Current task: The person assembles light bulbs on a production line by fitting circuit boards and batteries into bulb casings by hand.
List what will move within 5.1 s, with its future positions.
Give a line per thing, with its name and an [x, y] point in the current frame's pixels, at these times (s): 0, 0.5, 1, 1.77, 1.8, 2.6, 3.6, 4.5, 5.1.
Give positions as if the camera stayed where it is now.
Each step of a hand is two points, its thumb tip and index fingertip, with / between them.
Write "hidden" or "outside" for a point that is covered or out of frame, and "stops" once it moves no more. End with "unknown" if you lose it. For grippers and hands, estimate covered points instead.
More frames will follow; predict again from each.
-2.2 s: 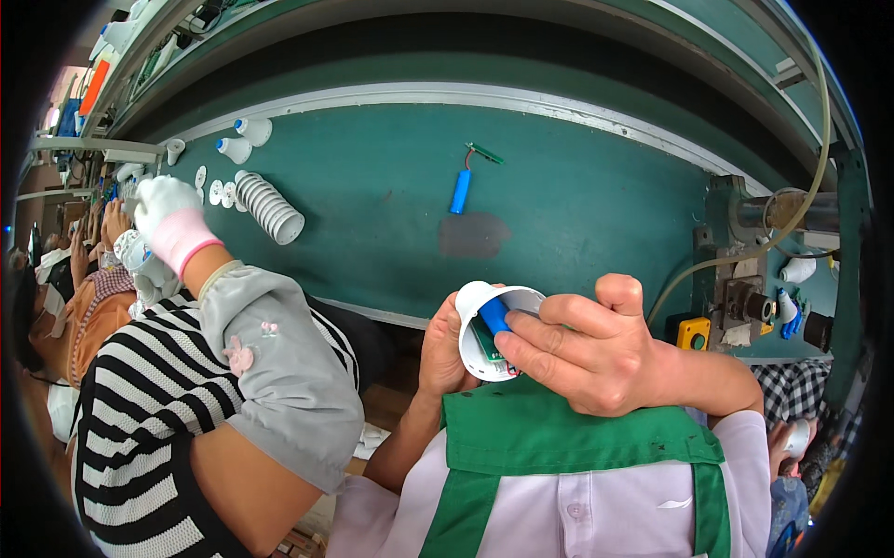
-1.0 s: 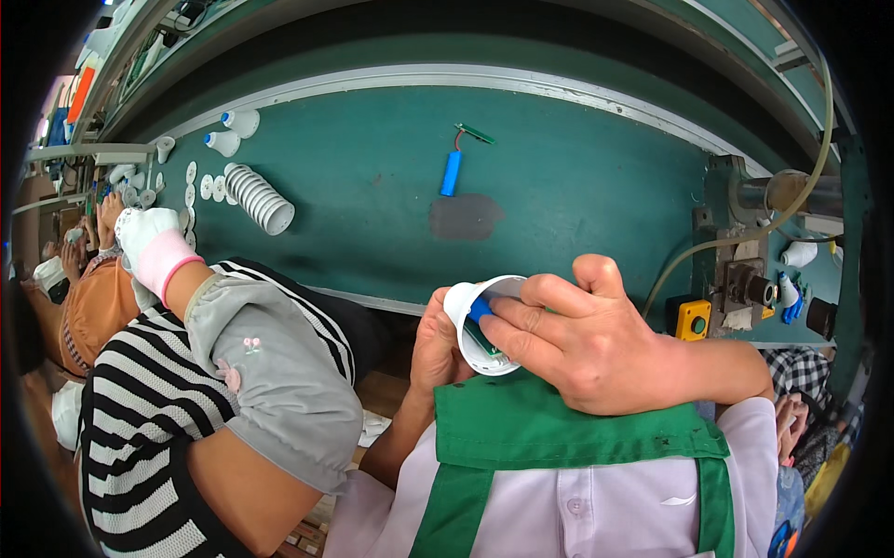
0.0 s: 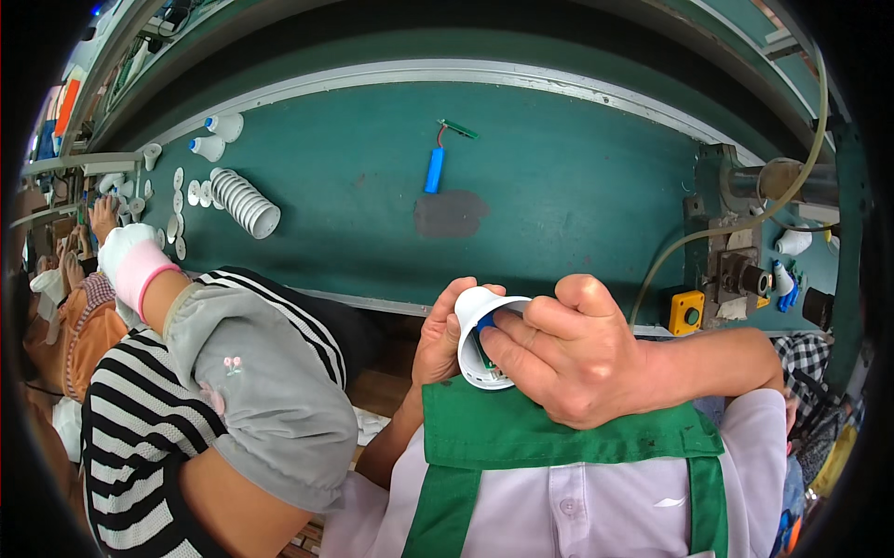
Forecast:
white bulb casing with blue tip: [487, 332] [490, 331] [493, 330] [493, 325] [482, 328] [499, 310] [541, 331] [531, 327] [522, 329]
blue battery with green circuit board: [486, 324] [488, 330] [492, 326] [496, 334] [494, 340] [494, 322] [526, 346] [535, 346] [519, 356]
right hand: [529, 368]/[519, 329] [525, 370]/[508, 333] [529, 363]/[506, 331] [518, 359]/[525, 338] [516, 358]/[524, 336] [501, 339]/[507, 317] [537, 335]/[530, 333] [529, 333]/[524, 334] [526, 343]/[519, 336]

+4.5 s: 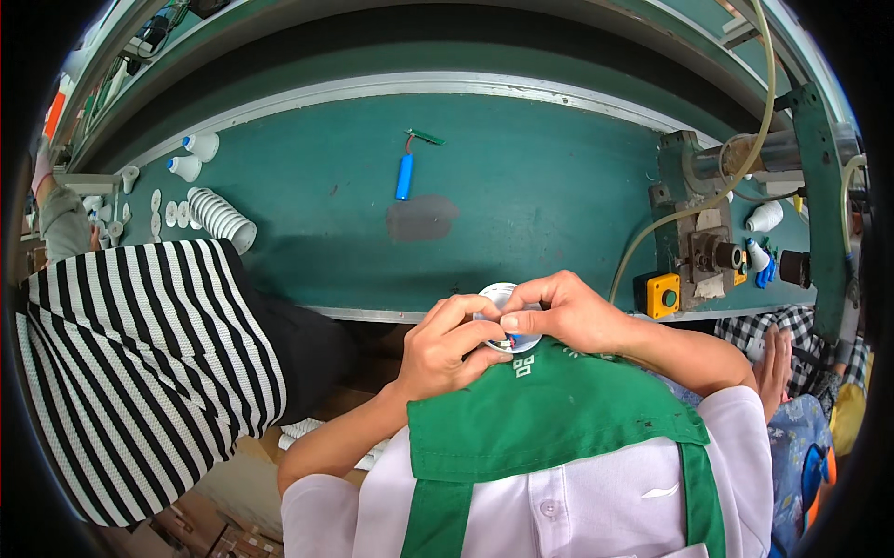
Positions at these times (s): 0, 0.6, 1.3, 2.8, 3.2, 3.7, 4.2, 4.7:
white bulb casing with blue tip: [508, 317] [500, 319] [501, 330] [530, 355] [537, 357] [520, 306] [561, 331] [594, 371]
blue battery with green circuit board: [514, 335] [500, 346] [497, 342] [513, 360] [525, 359] [516, 304] hidden hidden
left hand: [505, 355]/[500, 337] [495, 357]/[491, 341] [495, 361]/[498, 349] [516, 377]/[520, 378] [517, 380]/[517, 382] [508, 333]/[512, 332] [534, 391]/[527, 377] [533, 418]/[532, 403]
right hand: [507, 323]/[503, 325] [505, 332]/[497, 328] [515, 344]/[513, 339] [524, 360]/[522, 349] [529, 364]/[524, 351] [514, 325]/[482, 272] [562, 367]/[526, 304] [600, 395]/[567, 343]

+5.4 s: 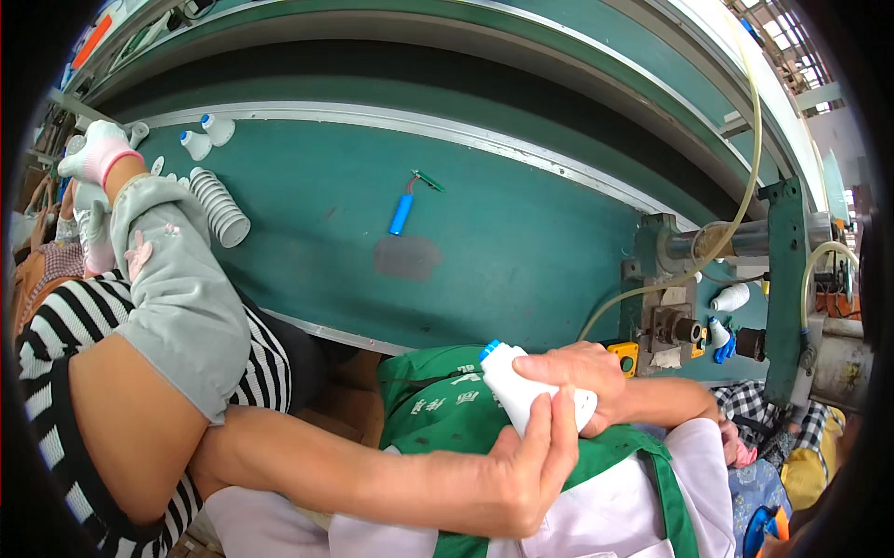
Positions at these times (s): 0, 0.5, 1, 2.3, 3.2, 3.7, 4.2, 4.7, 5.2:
white bulb casing with blue tip: [534, 389] [539, 313] [541, 287] [565, 272] [495, 349] [505, 374] [480, 301] [476, 308] [487, 300]
blue battery with green circuit board: hidden hidden hidden hidden hidden hidden [478, 316] [462, 305] [469, 305]
left hand: [509, 437]/[528, 417] [491, 303]/[503, 260] [573, 440]/[600, 431] [518, 363]/[521, 336] [439, 258]/[522, 316] [444, 294]/[534, 343] [427, 239]/[491, 255] [436, 275]/[478, 275] [435, 273]/[473, 278]
right hand: [536, 411]/[514, 365] [568, 294]/[504, 298] [576, 280]/[515, 270] [606, 263]/[546, 236] [496, 356]/[471, 326] [485, 366]/[485, 364] [490, 331]/[479, 263] [492, 362]/[512, 322] [496, 352]/[504, 323]

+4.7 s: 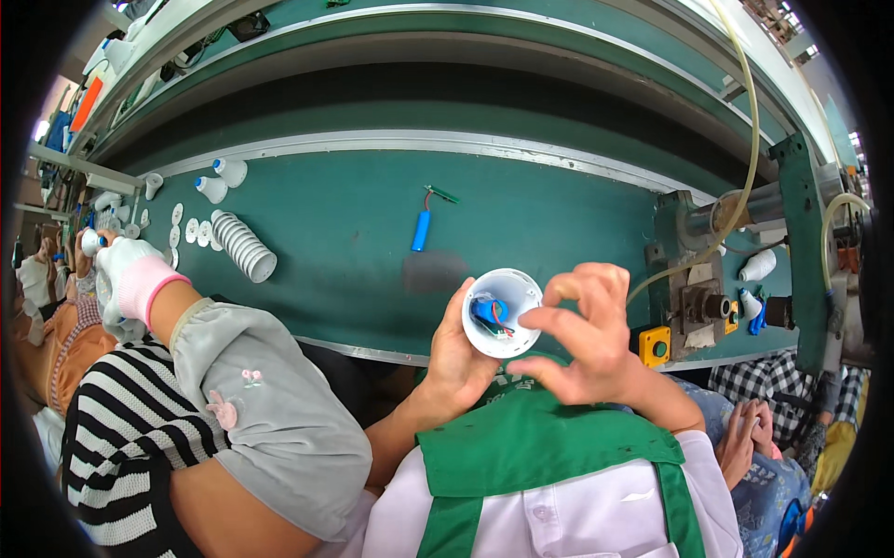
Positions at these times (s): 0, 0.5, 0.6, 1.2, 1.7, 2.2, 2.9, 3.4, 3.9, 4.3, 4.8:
white bulb casing with blue tip: [503, 312] [512, 304] [509, 304] [521, 305] [524, 303] [525, 297] [498, 328] [513, 357] [515, 373] [514, 315] [512, 284]
left hand: [460, 286]/[501, 281] [459, 284]/[497, 284] [458, 284]/[498, 284] [460, 284]/[508, 281] [485, 293]/[533, 317] [482, 287]/[530, 300] [455, 282]/[496, 279] [480, 310]/[525, 309] [458, 329]/[532, 332] [459, 267]/[507, 253] [466, 283]/[483, 285]
right hand: [522, 363]/[536, 323] [525, 353]/[530, 324] [520, 347]/[526, 317] [526, 345]/[526, 298] [542, 307]/[525, 282] [537, 327]/[533, 280] [542, 363]/[540, 362] [520, 367]/[500, 320] [511, 379]/[507, 355] [516, 328]/[505, 265] [526, 314]/[547, 292]

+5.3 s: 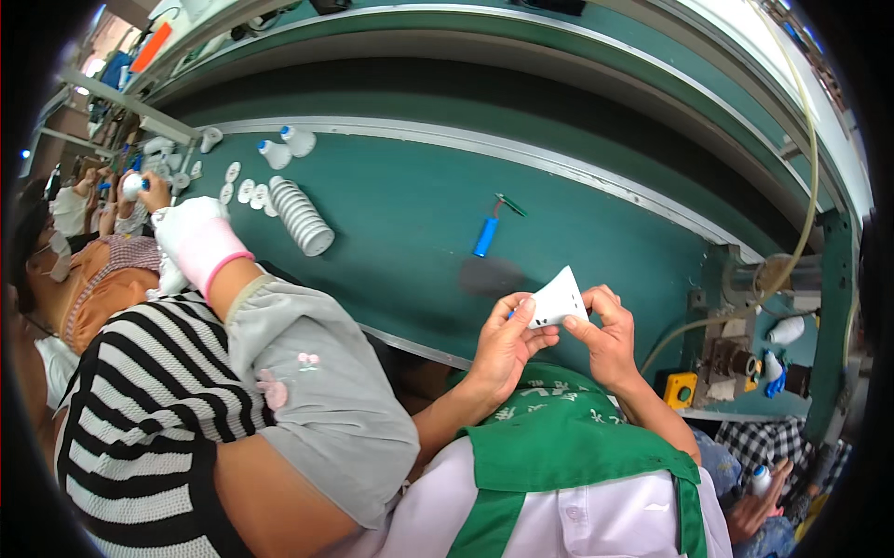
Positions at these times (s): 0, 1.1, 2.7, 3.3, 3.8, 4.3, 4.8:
white bulb casing with blue tip: [555, 301] [456, 210] stops
white bulb casing: hidden hidden [402, 214] [555, 297] [597, 317] stops
blue battery with green circuit board: [486, 234] [486, 234] [486, 234] [486, 234] [482, 229] [597, 341] [601, 354]
left hand: [526, 300]/[533, 298] [410, 224]/[374, 221] [374, 216]/[385, 207] [530, 307]/[521, 273] [471, 234]/[451, 219] [554, 319]/[558, 307] [563, 337]/[571, 324]
right hand: [565, 320]/[575, 315] [550, 319]/[552, 312] [542, 340]/[548, 334] [536, 348]/[542, 341] [524, 346]/[532, 340] [595, 288]/[582, 275] [588, 299]/[591, 273]

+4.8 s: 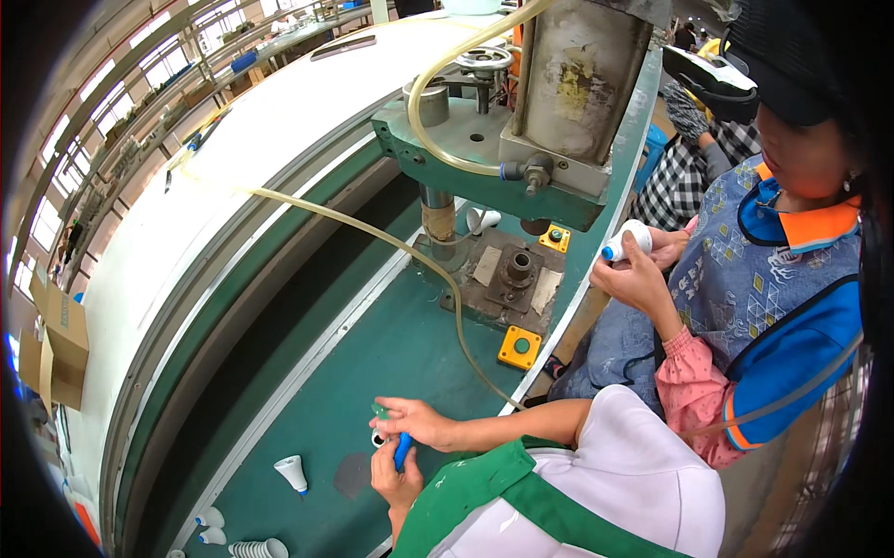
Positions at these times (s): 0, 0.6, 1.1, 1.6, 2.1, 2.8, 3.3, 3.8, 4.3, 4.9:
white bulb casing: [381, 437] [381, 437] [381, 437] [386, 431] [343, 449] [332, 468] [348, 465] [341, 471] [332, 471] [332, 468]
blue battery with green circuit board: [402, 449] [432, 452] [371, 445] [435, 428] [416, 440] [356, 446] [347, 456] [373, 433] [390, 434] [389, 441]
left hand: [409, 449]/[397, 443] [400, 455]/[391, 442] [354, 443]/[361, 442] [406, 434]/[378, 421] [342, 452]/[349, 430] [325, 464]/[343, 443] [335, 458]/[350, 448] [327, 459]/[342, 448] [319, 461]/[331, 447] [321, 458]/[333, 445]
right hand: [379, 424]/[376, 401] [385, 443]/[383, 447] [384, 440]/[390, 452] [418, 382]/[416, 400] [405, 382]/[407, 405] [388, 426]/[397, 440] [377, 449]/[369, 444] [386, 457]/[368, 450] [388, 464]/[375, 454] [382, 462]/[361, 459]

